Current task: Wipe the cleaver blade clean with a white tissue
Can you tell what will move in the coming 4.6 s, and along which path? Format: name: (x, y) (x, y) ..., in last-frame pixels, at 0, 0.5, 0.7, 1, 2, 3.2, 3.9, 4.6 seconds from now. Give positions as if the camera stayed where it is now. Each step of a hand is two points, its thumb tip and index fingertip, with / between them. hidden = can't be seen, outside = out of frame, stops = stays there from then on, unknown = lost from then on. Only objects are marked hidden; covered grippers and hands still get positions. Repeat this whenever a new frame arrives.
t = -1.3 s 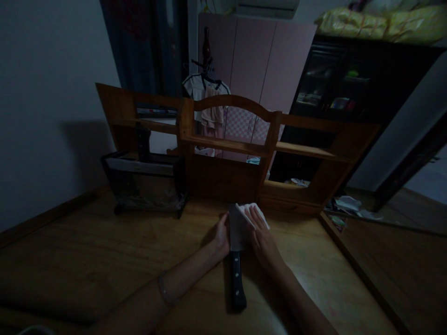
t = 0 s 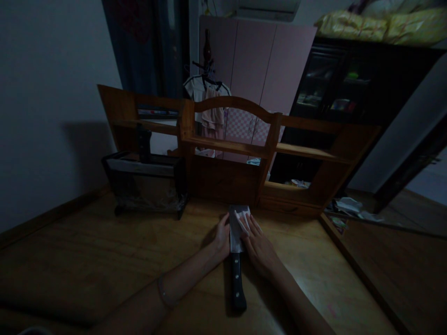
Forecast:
white tissue: (243, 221) (244, 219) (245, 219) (245, 219) (245, 219) (245, 219) (232, 234) (232, 231)
right hand: (244, 235)/(241, 217) (247, 233)/(242, 217) (248, 233)/(242, 217) (248, 233)/(243, 217) (249, 234)/(243, 217) (249, 233)/(244, 217) (239, 249)/(229, 231) (239, 246)/(230, 228)

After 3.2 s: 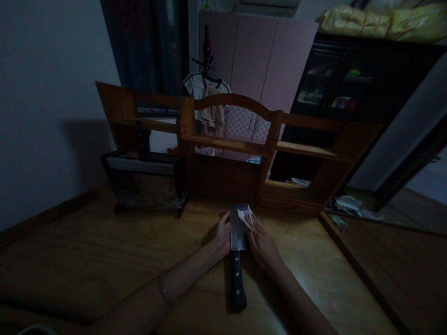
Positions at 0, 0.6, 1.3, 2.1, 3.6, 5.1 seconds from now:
white tissue: (245, 217) (233, 232) (232, 229) (246, 218) (234, 229) (242, 223)
right hand: (249, 231)/(244, 215) (239, 247)/(230, 229) (239, 244)/(231, 226) (251, 236)/(244, 217) (237, 246)/(230, 228) (245, 239)/(238, 224)

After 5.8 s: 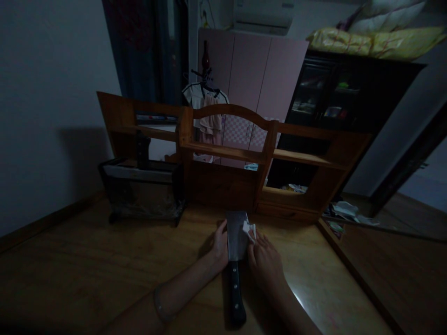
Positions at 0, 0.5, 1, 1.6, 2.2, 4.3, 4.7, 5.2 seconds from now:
white tissue: (249, 230) (251, 229) (243, 231) (233, 236) (235, 236) (231, 245) (240, 246) (237, 238)
left hand: (230, 220)/(245, 224) (230, 221)/(245, 225) (231, 221)/(244, 224) (229, 222)/(238, 227) (230, 221)/(239, 226) (228, 222)/(232, 233) (230, 221)/(243, 226) (229, 221)/(240, 227)
right hand: (253, 245)/(246, 234) (254, 245)/(247, 228) (247, 249)/(241, 230) (238, 255)/(230, 233) (240, 253)/(232, 235) (234, 266)/(225, 245) (242, 260)/(237, 258) (242, 256)/(235, 238)

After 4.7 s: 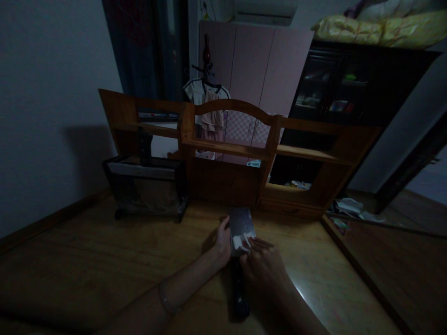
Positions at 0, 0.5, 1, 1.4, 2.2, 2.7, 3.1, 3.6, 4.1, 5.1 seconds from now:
white tissue: (243, 242) (240, 234) (234, 237) (242, 230) (240, 229) (237, 229) (251, 220) (260, 216) (234, 236) (233, 239)
left hand: (232, 217)/(245, 222) (232, 218)/(243, 223) (229, 218)/(236, 229) (230, 218)/(244, 222) (231, 218)/(244, 220) (228, 217)/(241, 221) (230, 217)/(244, 220) (233, 218)/(245, 221) (231, 219)/(241, 229) (231, 218)/(240, 229)
right hand: (245, 256)/(241, 253) (245, 251)/(238, 234) (239, 256)/(228, 237) (244, 247)/(238, 230) (246, 248)/(238, 228) (243, 247)/(235, 227) (254, 238)/(250, 218) (263, 233)/(257, 214) (239, 256)/(230, 233) (239, 256)/(228, 237)

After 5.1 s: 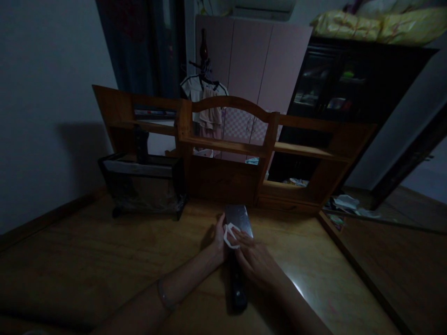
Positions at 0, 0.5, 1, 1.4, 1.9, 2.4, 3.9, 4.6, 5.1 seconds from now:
white tissue: (231, 235) (244, 221) (239, 234) (261, 218) (234, 241) (246, 242) (248, 245) (232, 233) (247, 249)
left hand: (229, 215)/(238, 225) (228, 213)/(243, 217) (227, 215)/(240, 220) (228, 214)/(241, 219) (228, 215)/(239, 224) (227, 214)/(243, 217) (227, 213)/(243, 218) (229, 215)/(238, 221) (229, 214)/(241, 219)
right hand: (237, 251)/(226, 234) (252, 235)/(243, 222) (246, 242)/(242, 243) (268, 227)/(260, 230) (241, 248)/(228, 241) (256, 242)/(250, 250) (259, 244)/(246, 241) (240, 246)/(230, 232) (254, 250)/(250, 258)

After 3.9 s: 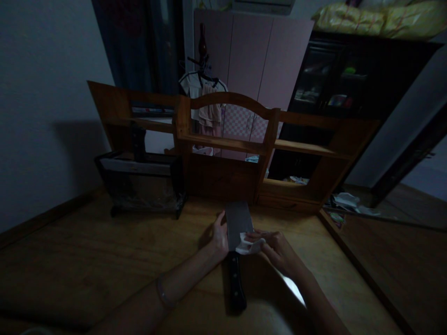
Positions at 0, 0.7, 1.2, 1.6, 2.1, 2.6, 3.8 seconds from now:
steel cleaver with black handle: (234, 248) (234, 248) (237, 245) (243, 247) (243, 250) stops
white tissue: (248, 244) (231, 232) (247, 248) (281, 210) (254, 213) stops
left hand: (227, 211)/(243, 216) (228, 214)/(238, 220) (229, 212)/(241, 218) (238, 211)/(253, 218) (241, 211)/(256, 217) stops
right hand: (259, 242)/(246, 240) (240, 245)/(229, 230) (254, 249)/(249, 257) (288, 216)/(278, 225) (260, 226)/(253, 212) stops

